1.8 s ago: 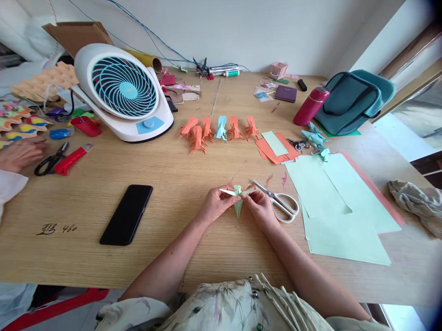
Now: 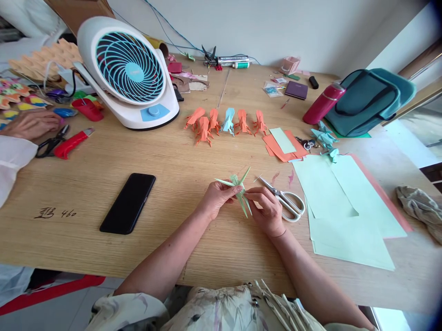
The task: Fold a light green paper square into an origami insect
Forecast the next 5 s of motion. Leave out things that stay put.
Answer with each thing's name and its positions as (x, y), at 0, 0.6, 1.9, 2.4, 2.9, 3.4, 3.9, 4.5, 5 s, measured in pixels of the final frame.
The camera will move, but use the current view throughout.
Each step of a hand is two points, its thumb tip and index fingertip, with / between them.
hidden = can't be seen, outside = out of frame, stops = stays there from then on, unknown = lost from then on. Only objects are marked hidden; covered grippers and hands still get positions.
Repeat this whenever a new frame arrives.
left hand: (247, 189)/(239, 192) (247, 188)/(241, 190) (249, 194)/(243, 192) (246, 193)/(242, 190) (249, 194)/(241, 189) (250, 192)/(242, 190) (248, 189)/(243, 186) (246, 187)/(236, 182) (248, 189)/(239, 183)
right hand: (248, 199)/(242, 198) (248, 195)/(247, 197) (247, 191)/(253, 191) (246, 192)/(251, 189) (249, 190)/(252, 187) (247, 191)/(252, 182) (251, 189)/(256, 184) (249, 190)/(248, 188) (248, 191)/(251, 199)

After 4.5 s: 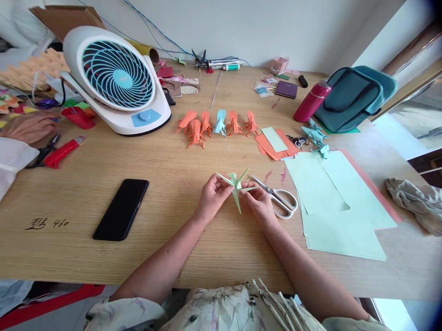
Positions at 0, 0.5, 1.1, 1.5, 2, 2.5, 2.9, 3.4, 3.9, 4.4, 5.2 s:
light green origami insect: (236, 186) (238, 187) (236, 186) (237, 185) (236, 186) (235, 185) (242, 191) (246, 188) stops
left hand: (237, 187)/(228, 183) (239, 189)/(230, 184) (237, 188)/(229, 182) (237, 188)/(229, 182) (236, 187)/(228, 183) (235, 185)/(228, 184) (241, 194)/(234, 192) (238, 194)/(243, 193) (238, 196)/(244, 197) (241, 195)/(241, 200) (238, 190)/(234, 194)
right hand: (240, 190)/(241, 188) (239, 191)/(243, 198) (238, 191)/(241, 195) (239, 190)/(240, 194) (238, 191)/(241, 196) (251, 185)/(239, 190) (240, 196)/(243, 198) (244, 188)/(247, 195) unknown

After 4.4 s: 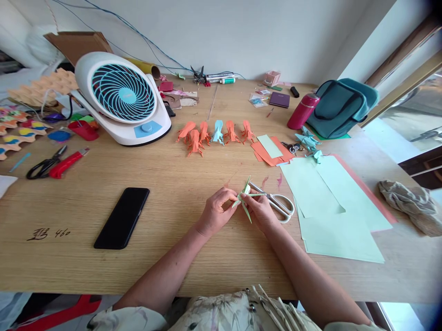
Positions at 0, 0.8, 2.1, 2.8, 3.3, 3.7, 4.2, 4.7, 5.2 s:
left hand: (238, 201)/(239, 205) (235, 195)/(232, 200) (238, 197)/(233, 200) (240, 195)/(235, 201) (239, 196)/(231, 200) (238, 195)/(228, 191) (239, 195)/(233, 198) (240, 196)/(236, 199) (240, 196)/(235, 202)

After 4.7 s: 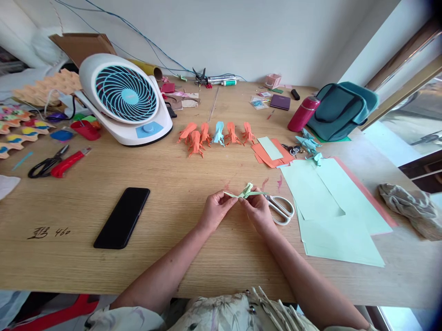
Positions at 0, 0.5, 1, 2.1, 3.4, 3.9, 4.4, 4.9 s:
light green origami insect: (245, 192) (245, 192) (246, 192) (245, 192) (231, 196) (231, 197) (233, 202) (233, 202)
left hand: (240, 198)/(236, 201) (240, 197)/(235, 203) (234, 193)/(231, 200) (223, 184)/(220, 188) (237, 197)/(229, 197) (237, 195)/(229, 202) (239, 197)/(235, 203) (238, 197)/(236, 203)
right hand: (237, 199)/(245, 197) (238, 199)/(245, 195) (237, 200)/(246, 197) (237, 198)/(246, 196) (237, 199)/(237, 199) (231, 204)/(236, 201) (238, 200)/(239, 198) (237, 201)/(239, 202)

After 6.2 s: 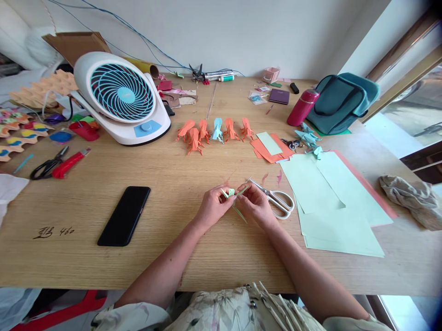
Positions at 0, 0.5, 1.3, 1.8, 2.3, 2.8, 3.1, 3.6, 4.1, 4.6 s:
right hand: (238, 195)/(240, 192) (237, 197)/(239, 193) (247, 192)/(244, 191) (243, 193)/(242, 192) (241, 194)/(240, 192) (239, 197)/(240, 198) (239, 200)/(241, 202) (242, 198)/(239, 194) (241, 195)/(238, 195) (240, 195)/(240, 194)

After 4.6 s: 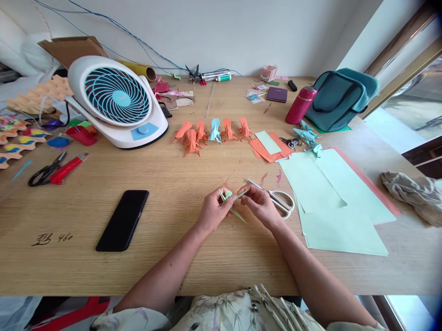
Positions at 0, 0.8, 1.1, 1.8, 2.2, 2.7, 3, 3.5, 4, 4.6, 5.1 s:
left hand: (239, 197)/(231, 202) (235, 196)/(232, 203) (236, 197)/(232, 203) (233, 197)/(234, 198) (238, 197)/(235, 198) (239, 197)/(238, 199) (241, 200)/(238, 201) stops
right hand: (238, 196)/(239, 195) (235, 197)/(237, 198) (235, 198)/(237, 199) (244, 196)/(242, 198) (245, 197)/(241, 199) (246, 198)/(242, 199) (246, 199)/(243, 200) (247, 199)/(243, 202) (247, 200)/(241, 201) (246, 201)/(242, 204) (240, 201)/(241, 204)

